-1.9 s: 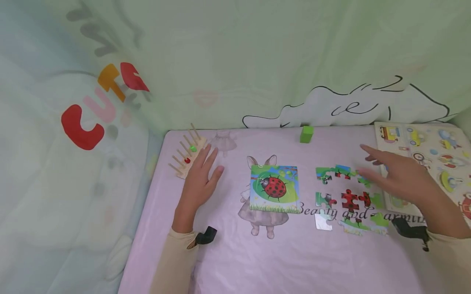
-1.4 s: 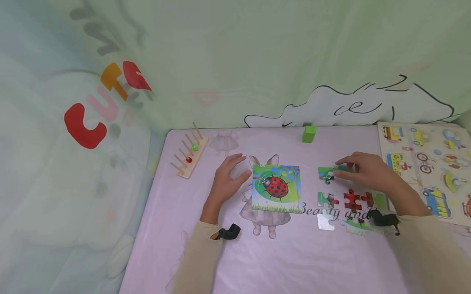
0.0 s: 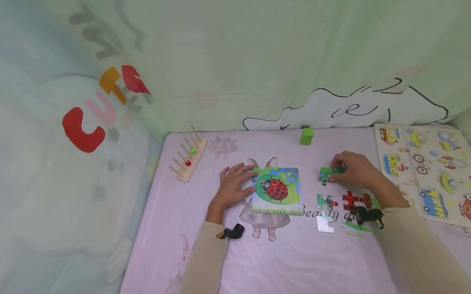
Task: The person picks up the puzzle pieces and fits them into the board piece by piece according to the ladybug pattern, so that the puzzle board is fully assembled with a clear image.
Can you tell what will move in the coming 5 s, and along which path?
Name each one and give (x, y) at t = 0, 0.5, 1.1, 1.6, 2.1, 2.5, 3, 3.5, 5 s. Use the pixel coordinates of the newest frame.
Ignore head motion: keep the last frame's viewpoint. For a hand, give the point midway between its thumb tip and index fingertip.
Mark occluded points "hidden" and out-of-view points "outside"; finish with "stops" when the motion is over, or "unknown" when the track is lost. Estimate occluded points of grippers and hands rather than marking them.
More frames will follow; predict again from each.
green corner puzzle piece: (326, 174) (323, 174) (310, 173) (285, 176) (267, 178) (263, 176) stops
right hand: (340, 174) (339, 173) (323, 169) (302, 171) (285, 174) (281, 173) (279, 173) stops

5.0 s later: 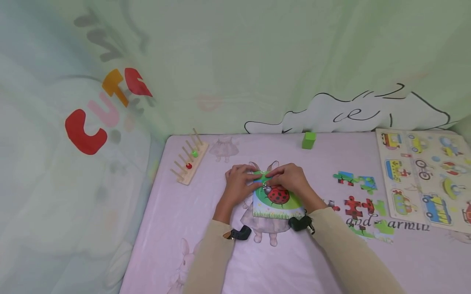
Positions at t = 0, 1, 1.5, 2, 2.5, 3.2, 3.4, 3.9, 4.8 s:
blue edge puzzle piece with red tab: (344, 177) (344, 177) (344, 177) (344, 177) (344, 176) (345, 176) (345, 175) (339, 174) (303, 173)
right hand: (278, 179) (286, 176) (328, 167) (351, 170) (351, 176) (350, 177) (350, 176) (345, 173) (320, 171)

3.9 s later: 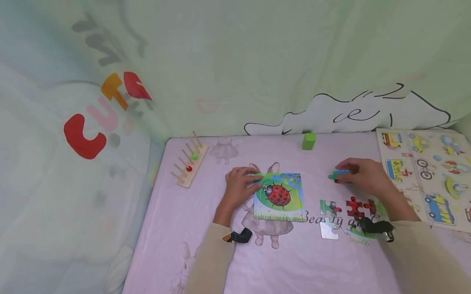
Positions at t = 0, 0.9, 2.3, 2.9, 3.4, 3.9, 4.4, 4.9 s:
blue edge puzzle piece with red tab: (340, 175) (303, 174) (277, 179) stops
right hand: (346, 174) (320, 172) (295, 180) stops

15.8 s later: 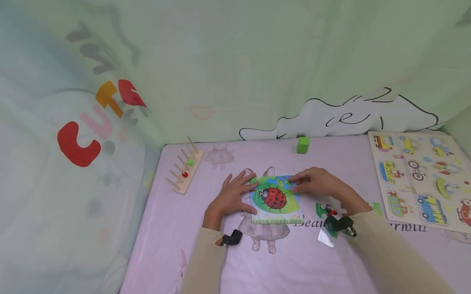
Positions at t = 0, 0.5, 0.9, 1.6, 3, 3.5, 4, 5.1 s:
green and red edge puzzle piece: (324, 210) (324, 210) (324, 210) (325, 210) (293, 197) (277, 194) (265, 197) (261, 198)
right hand: (302, 185) (323, 194) (332, 208) (334, 210) (307, 193) (293, 189) (282, 191) (278, 194)

